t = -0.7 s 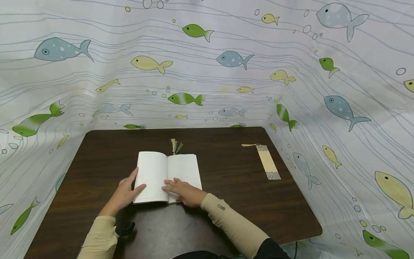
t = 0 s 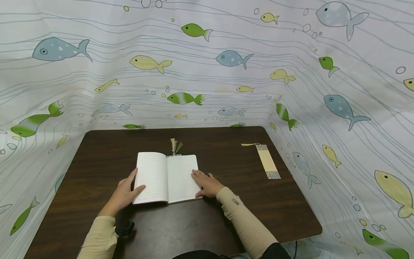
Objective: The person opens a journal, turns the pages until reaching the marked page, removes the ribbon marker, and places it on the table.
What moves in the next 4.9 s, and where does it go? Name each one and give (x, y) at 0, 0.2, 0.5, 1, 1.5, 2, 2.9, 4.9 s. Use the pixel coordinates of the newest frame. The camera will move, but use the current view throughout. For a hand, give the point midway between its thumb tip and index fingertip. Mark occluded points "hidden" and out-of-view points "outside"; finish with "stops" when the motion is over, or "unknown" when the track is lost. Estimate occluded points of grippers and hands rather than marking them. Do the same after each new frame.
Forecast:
pale green bookmark with yellow tassel: hidden hidden hidden hidden (176, 175) (176, 175) (174, 178) (249, 162)
right hand: (189, 187) (192, 185) (191, 185) (189, 174) (165, 186) (159, 197) (176, 175) (240, 158)

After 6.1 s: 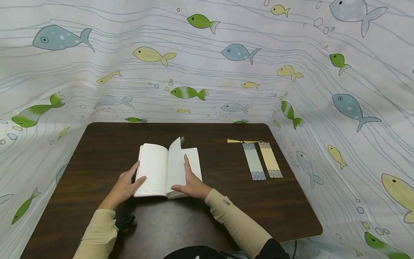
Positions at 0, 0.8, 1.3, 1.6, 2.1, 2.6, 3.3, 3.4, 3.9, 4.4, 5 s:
right hand: (174, 171) (174, 184) (190, 180) (191, 180) (190, 178) (186, 170) (188, 178) (187, 174) (183, 163) (161, 192) (173, 186)

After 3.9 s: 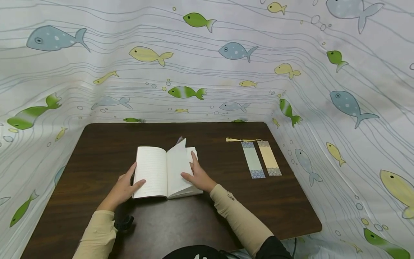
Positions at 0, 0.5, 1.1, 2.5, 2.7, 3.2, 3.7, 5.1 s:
right hand: (181, 163) (160, 192) (172, 186) (187, 173) (186, 172) (170, 176) (159, 195) (187, 174)

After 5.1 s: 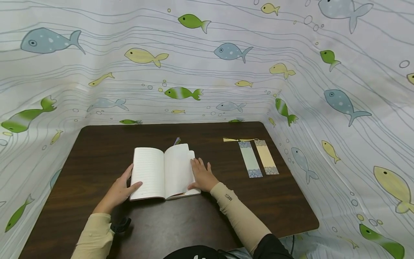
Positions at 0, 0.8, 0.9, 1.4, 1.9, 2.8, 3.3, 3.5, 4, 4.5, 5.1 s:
red bookmark with purple tassel: hidden (174, 172) (174, 172) (174, 173) (173, 173) (213, 161) (234, 161) stops
right hand: (185, 175) (157, 192) (154, 196) (175, 170) (174, 170) (213, 161) (233, 161) (232, 161) (214, 160) (186, 182) (183, 174)

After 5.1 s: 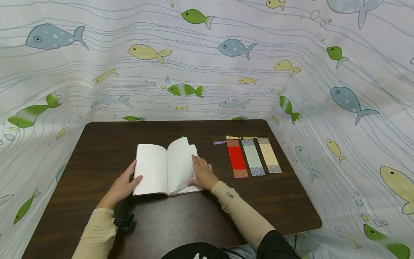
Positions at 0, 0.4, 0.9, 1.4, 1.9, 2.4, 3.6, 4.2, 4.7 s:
right hand: (185, 171) (167, 179) (157, 193) (186, 179) (190, 177) (183, 168) (159, 173) (175, 167) (172, 167)

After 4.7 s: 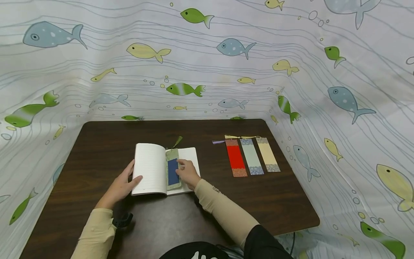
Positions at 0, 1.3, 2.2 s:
blue bookmark with green border and tassel: (173, 170) (216, 161) (217, 161)
left hand: (133, 169) (133, 169) (142, 159)
right hand: (172, 167) (215, 163) (211, 158)

